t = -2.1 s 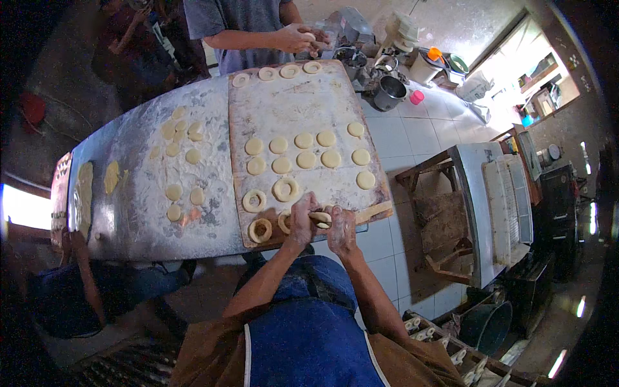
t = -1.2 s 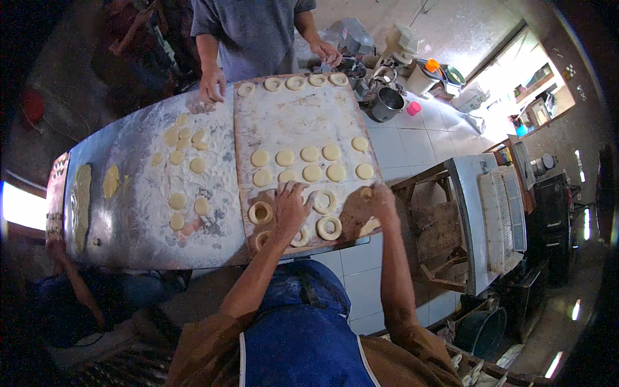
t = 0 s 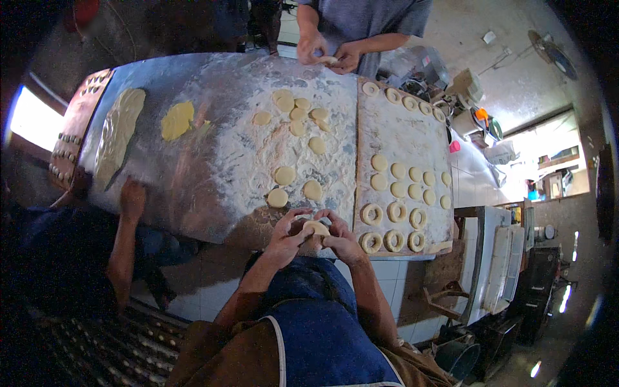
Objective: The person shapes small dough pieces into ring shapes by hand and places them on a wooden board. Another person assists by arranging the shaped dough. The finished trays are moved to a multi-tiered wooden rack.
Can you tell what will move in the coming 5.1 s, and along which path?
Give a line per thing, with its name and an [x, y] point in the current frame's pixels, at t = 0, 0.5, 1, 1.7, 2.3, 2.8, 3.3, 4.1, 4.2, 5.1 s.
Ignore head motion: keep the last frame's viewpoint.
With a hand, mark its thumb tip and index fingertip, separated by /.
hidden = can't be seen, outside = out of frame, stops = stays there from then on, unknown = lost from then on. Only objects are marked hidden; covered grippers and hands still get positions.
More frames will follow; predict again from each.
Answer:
pale dough piece: [315, 229] [332, 234] [373, 233] [424, 248] [440, 245] stops
pale dough piece: [445, 201] [445, 201] [445, 201] [445, 201] [445, 201] [438, 200] [347, 226] [341, 232] [346, 234] [405, 235]
left hand: [312, 230]/[311, 212] [327, 231]/[322, 227] [356, 207]/[363, 216] [415, 236]/[412, 243] [433, 235]/[431, 227] [404, 230]/[404, 221] [262, 232]/[260, 230] [334, 233]/[334, 216] [339, 238]/[341, 219] [404, 217]/[400, 220]
right hand: [319, 240]/[317, 218] [345, 212]/[332, 234] [387, 220]/[367, 226] [431, 248]/[415, 251] [437, 251]/[445, 249] [432, 203]/[436, 194] [348, 232]/[349, 220] [342, 236]/[345, 219] [364, 221]/[355, 214] [415, 222]/[398, 228]

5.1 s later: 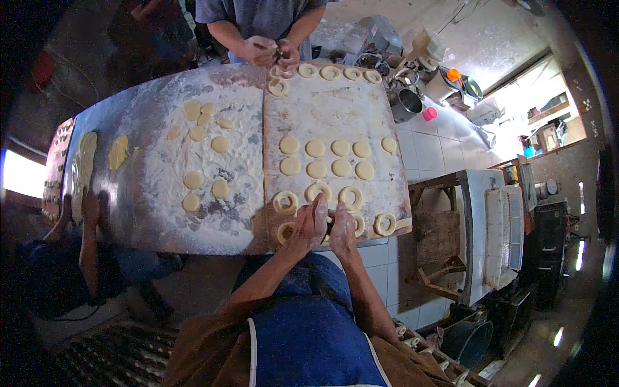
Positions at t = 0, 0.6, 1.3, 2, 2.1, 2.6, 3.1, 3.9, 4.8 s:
pale dough piece: [328, 220] [359, 219] [388, 194] [376, 199] stops
pale dough piece: [365, 170] [365, 170] [365, 170] [365, 170] [365, 170] [293, 189] [233, 192] [249, 208] [348, 216]
pale dough piece: [341, 167] [341, 167] [341, 167] [341, 167] [323, 175] [224, 217] [219, 218] [212, 219] [212, 219]
left hand: [318, 200]/[320, 204] [347, 197]/[350, 202] [380, 178]/[373, 184] [344, 172]/[335, 163] [340, 170]/[332, 162] [228, 219]/[220, 212] [231, 201]/[228, 194] [241, 219]/[239, 196] [337, 191]/[343, 198]
right hand: [337, 203]/[325, 213] [374, 208]/[351, 215] [385, 200]/[391, 194] [376, 196]/[381, 187] [362, 175]/[365, 166] [296, 195]/[299, 186] [244, 197]/[252, 190] [263, 191]/[260, 190] [356, 200]/[341, 214]

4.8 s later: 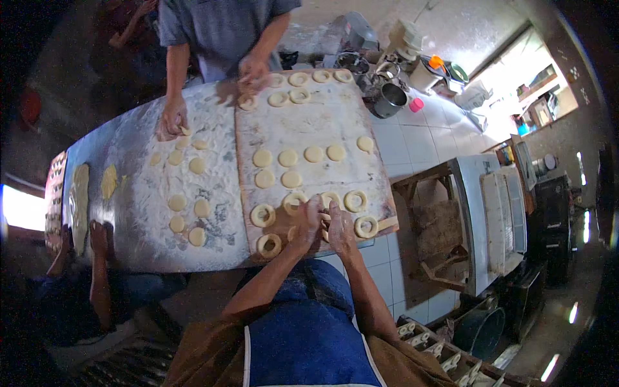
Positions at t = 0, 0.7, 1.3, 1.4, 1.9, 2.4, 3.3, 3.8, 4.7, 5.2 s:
pale dough piece: [325, 220] [392, 220] [388, 212] [387, 214] stops
pale dough piece: [197, 236] [197, 236] [197, 236] [197, 236] [204, 235] [203, 236] [241, 226] [307, 217] [382, 191] [382, 191]
left hand: [312, 196]/[321, 201] [383, 201]/[378, 206] [387, 211]/[381, 200] [378, 218]/[373, 202] [206, 240]/[196, 227] [203, 237]/[203, 229] [226, 207]/[238, 219] [287, 193]/[302, 204] [370, 180]/[370, 170] [265, 174]/[256, 164]
right hand: [332, 202]/[320, 217] [392, 221]/[390, 221] [391, 220]/[400, 210] [393, 220]/[402, 211] [326, 223]/[332, 210] [209, 240]/[214, 219] [257, 210]/[251, 216] [324, 203]/[308, 217] [387, 202]/[399, 193] [309, 188]/[313, 171]

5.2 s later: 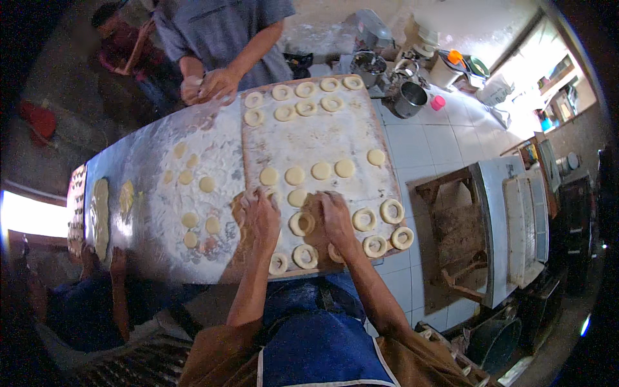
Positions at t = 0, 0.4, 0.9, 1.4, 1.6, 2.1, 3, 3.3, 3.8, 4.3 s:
pale dough piece: [298, 198] [282, 204] [221, 221] [211, 239] [222, 239] [255, 227] [266, 195] [260, 205] stops
pale dough disc: [268, 196] [232, 236] [222, 240] [213, 243] stops
pale dough piece: [294, 175] [294, 175] [294, 175] [294, 175] [294, 175] [294, 175] [294, 175] [294, 175] [299, 184] [265, 237]
left hand: [272, 196]/[262, 187] [239, 235]/[227, 227] [220, 232]/[217, 224] [217, 238]/[214, 225] [225, 247]/[216, 229] [245, 212]/[254, 212] [252, 188]/[259, 195] [261, 203]/[249, 195] [282, 180]/[275, 171] [286, 182]/[281, 174]
right hand: [318, 209]/[321, 192] [282, 202]/[288, 194] [234, 222]/[240, 215] [221, 247]/[222, 229] [238, 222]/[237, 221] [271, 204]/[263, 219] [276, 205]/[279, 192] [291, 194]/[295, 170] [301, 188]/[302, 178] [268, 237]/[272, 231]

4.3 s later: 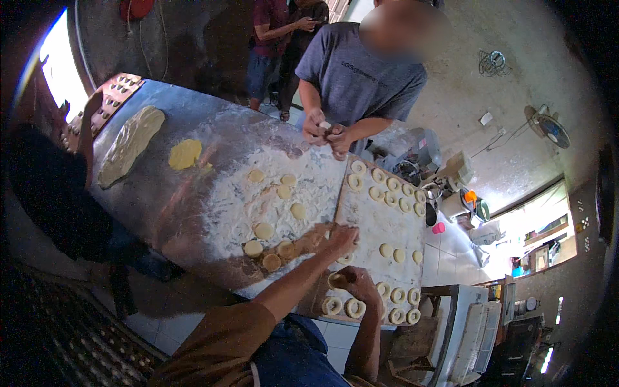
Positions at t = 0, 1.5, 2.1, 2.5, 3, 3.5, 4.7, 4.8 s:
pale dough piece: [338, 281] [305, 256] [336, 263] [355, 265] [362, 271] [357, 271] [366, 259] [366, 259]
pale dough piece: [386, 251] [386, 251] [386, 251] [386, 251] [386, 251] [386, 251] [316, 239] [311, 240]
left hand: [355, 245]/[354, 237] [296, 251]/[299, 240] [319, 243]/[328, 249] [349, 249]/[350, 260] [349, 250]/[352, 259] [339, 252]/[337, 248] [276, 233]/[273, 231] [289, 242]/[286, 238]
right hand: [336, 281]/[338, 278] [300, 263]/[305, 247] [354, 248]/[337, 255] [365, 254]/[351, 263] [375, 260]/[354, 267] [364, 272]/[363, 268] [316, 241]/[323, 236] [313, 241]/[320, 237]

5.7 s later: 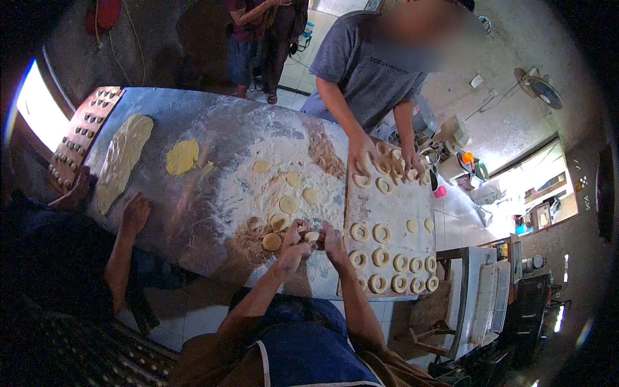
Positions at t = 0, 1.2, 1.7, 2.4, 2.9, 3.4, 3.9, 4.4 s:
pale dough piece: [311, 236] [381, 248] [401, 247] [398, 237] stops
pale dough piece: [412, 225] [412, 225] [412, 225] [411, 224] [324, 233] [314, 239] [324, 247] [352, 244]
left hand: [306, 243]/[307, 227] [364, 225]/[371, 229] [391, 227]/[390, 237] [391, 229]/[389, 223] [283, 232]/[281, 231] [314, 243]/[308, 234] [319, 250]/[320, 233] [338, 230]/[337, 230]
right hand: [327, 226]/[319, 232] [392, 241]/[376, 244] [415, 242]/[404, 244] [407, 230]/[406, 219] [327, 234]/[329, 225] [316, 245]/[324, 234] [331, 238]/[326, 231] [361, 229]/[345, 245]

